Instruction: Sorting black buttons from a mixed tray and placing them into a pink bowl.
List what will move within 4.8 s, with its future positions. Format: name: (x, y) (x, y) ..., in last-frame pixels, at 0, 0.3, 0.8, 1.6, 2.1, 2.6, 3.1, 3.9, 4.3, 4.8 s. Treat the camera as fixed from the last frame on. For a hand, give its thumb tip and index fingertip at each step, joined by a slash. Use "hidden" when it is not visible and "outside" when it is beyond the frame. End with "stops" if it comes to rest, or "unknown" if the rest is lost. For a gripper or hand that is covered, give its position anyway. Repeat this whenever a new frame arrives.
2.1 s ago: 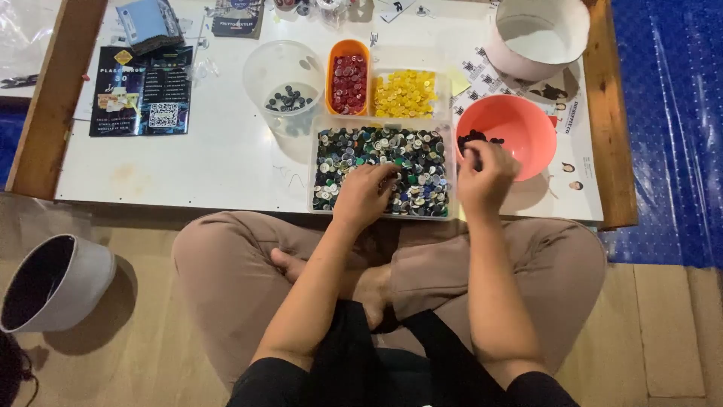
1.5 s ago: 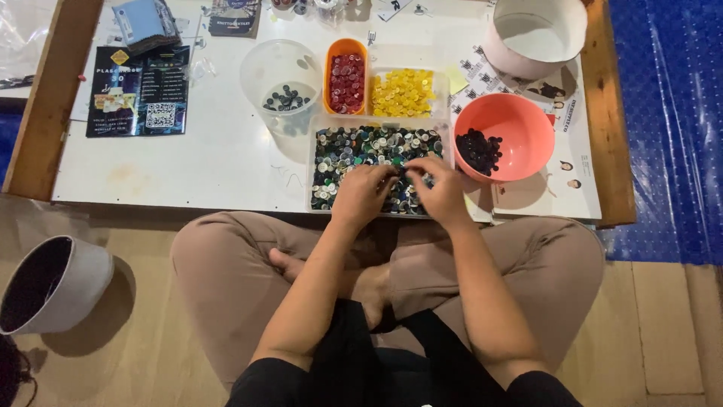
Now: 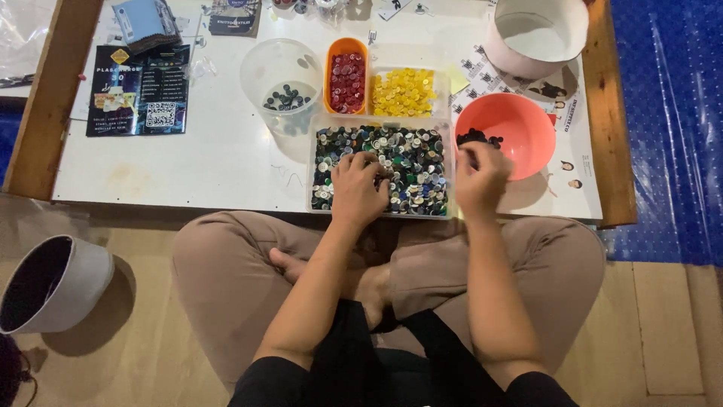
black button: hidden hidden (394, 171) (420, 167) (467, 146) hidden hidden hidden hidden hidden
black button: hidden hidden hidden hidden hidden hidden (408, 177) (468, 153) hidden hidden
right hand: (461, 154)/(461, 152) (477, 155)/(476, 150) (398, 174)/(396, 170) (419, 163)/(420, 167) (465, 155)/(466, 149) (411, 178)/(406, 169) (409, 177)/(412, 173) (472, 158)/(470, 156) (469, 156)/(466, 152) (402, 172)/(402, 174)

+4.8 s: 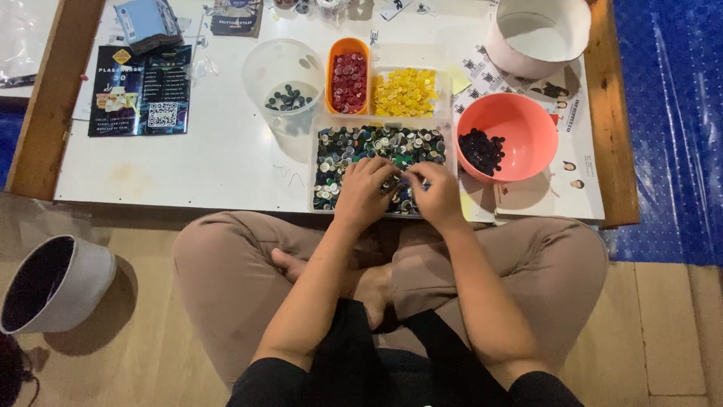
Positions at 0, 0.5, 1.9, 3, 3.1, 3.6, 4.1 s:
black button: (401, 173) (445, 150) hidden hidden hidden hidden hidden
left hand: (395, 186)/(395, 177) (399, 192)/(396, 175) (373, 176)/(389, 166) (397, 181)/(395, 179) (399, 180)/(392, 179) (399, 190)/(400, 186) (396, 180)/(391, 180)
right hand: (403, 172)/(402, 174) (443, 153)/(443, 153) (405, 182)/(406, 179) (429, 162)/(427, 160) (406, 174)/(404, 169) (470, 153)/(470, 150) (453, 158)/(446, 157)

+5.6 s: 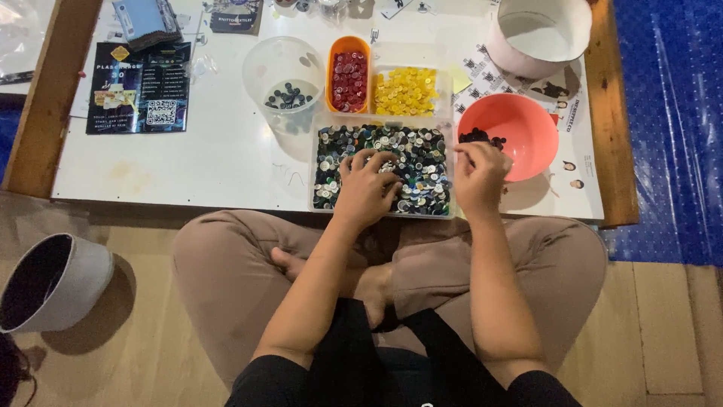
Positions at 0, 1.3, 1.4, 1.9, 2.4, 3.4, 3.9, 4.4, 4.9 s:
black button: hidden hidden hidden (400, 171) (427, 163) hidden hidden hidden hidden
black button: hidden hidden hidden hidden hidden hidden hidden (401, 177) (475, 157)
left hand: (397, 184)/(395, 187) (403, 191)/(397, 187) (404, 188)/(395, 185) (396, 185)/(391, 175) (380, 181)/(385, 181) (393, 190)/(392, 186) (396, 185)/(391, 185) (397, 176)/(390, 181) (399, 174)/(388, 181)
right hand: (461, 154)/(453, 153) (451, 161)/(443, 160) (437, 161)/(428, 162) (404, 174)/(400, 168) (429, 166)/(426, 162) (449, 156)/(444, 155) (474, 159)/(466, 154) (402, 182)/(401, 175) (476, 162)/(477, 161)

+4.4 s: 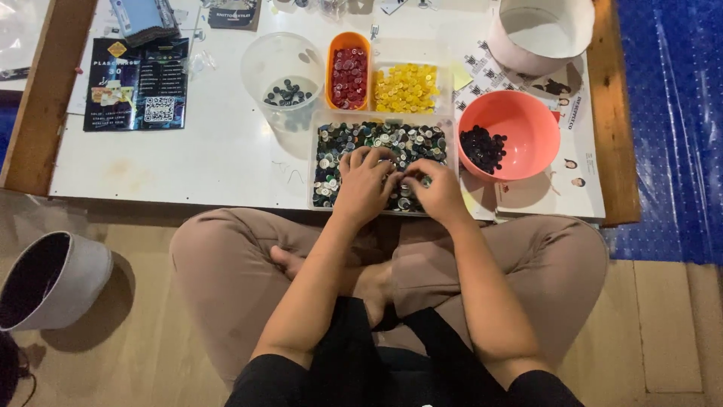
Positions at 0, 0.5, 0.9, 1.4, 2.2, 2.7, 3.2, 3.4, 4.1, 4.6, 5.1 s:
black button: (402, 174) (477, 154) hidden hidden hidden hidden hidden hidden hidden hidden hidden
left hand: (398, 173)/(391, 179) (400, 171)/(389, 179) (399, 176)/(394, 175) (382, 182)/(388, 188) (392, 179)/(391, 179) (389, 179)/(392, 175) (394, 182)/(392, 182) (396, 175)/(391, 176) (392, 190)/(393, 188) (393, 185)/(392, 185) (391, 177)/(396, 169)
right hand: (403, 180)/(403, 172) (478, 159)/(479, 159) (433, 163)/(429, 157) (474, 151)/(469, 148) (432, 161)/(423, 163) (429, 159)/(426, 157) (477, 159)/(470, 154) (443, 161)/(435, 159) (475, 156)/(473, 149) (475, 160)/(469, 155) (411, 172)/(404, 165)

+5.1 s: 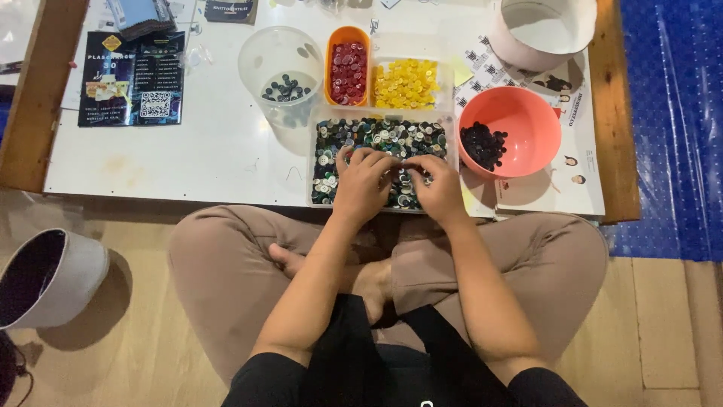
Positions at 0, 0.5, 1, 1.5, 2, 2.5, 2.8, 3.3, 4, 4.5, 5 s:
black button: (403, 165) (408, 163) (449, 148) hidden hidden hidden hidden hidden hidden hidden hidden
black button: hidden hidden hidden hidden hidden (404, 167) (403, 170) (472, 148) hidden hidden hidden
black button: hidden hidden hidden hidden hidden hidden hidden hidden hidden (397, 170) (485, 138)
left hand: (390, 174)/(396, 166) (401, 170)/(406, 165) (402, 190)/(404, 190) (405, 204)/(408, 199) (406, 190)/(402, 187) (397, 178)/(400, 170) (399, 180)/(399, 172) (411, 211)/(409, 207) (388, 187)/(394, 182) (393, 174)/(398, 166) (366, 202)/(360, 177)
right hand: (411, 169)/(404, 162) (411, 164)/(411, 151) (453, 154)/(446, 152) (481, 160)/(476, 155) (477, 159)/(472, 154) (411, 170)/(405, 164) (406, 173)/(404, 164) (477, 159)/(473, 152) (443, 158)/(434, 156) (399, 167)/(398, 168) (486, 145)/(485, 142)

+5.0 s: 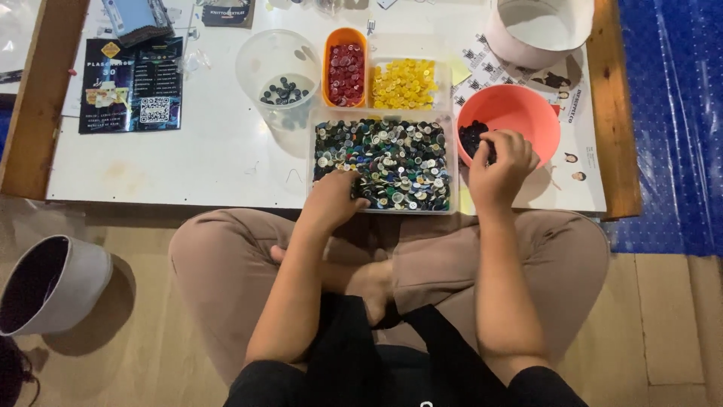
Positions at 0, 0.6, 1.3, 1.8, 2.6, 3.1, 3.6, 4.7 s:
black button: hidden hidden hidden (415, 170) (475, 152) hidden hidden hidden
left hand: (366, 204)/(359, 179) (403, 192)/(411, 154) (389, 184)/(396, 174) (383, 186)/(385, 173) (381, 169)/(385, 169) (374, 171)/(382, 162) (387, 188)/(387, 178) (385, 190)/(385, 180)
right hand: (485, 144)/(483, 141) (446, 151)/(440, 150) (410, 180)/(406, 175) (417, 175)/(414, 171) (476, 158)/(475, 157) (421, 164)/(416, 162) (401, 179)/(402, 176) (406, 173)/(404, 171)

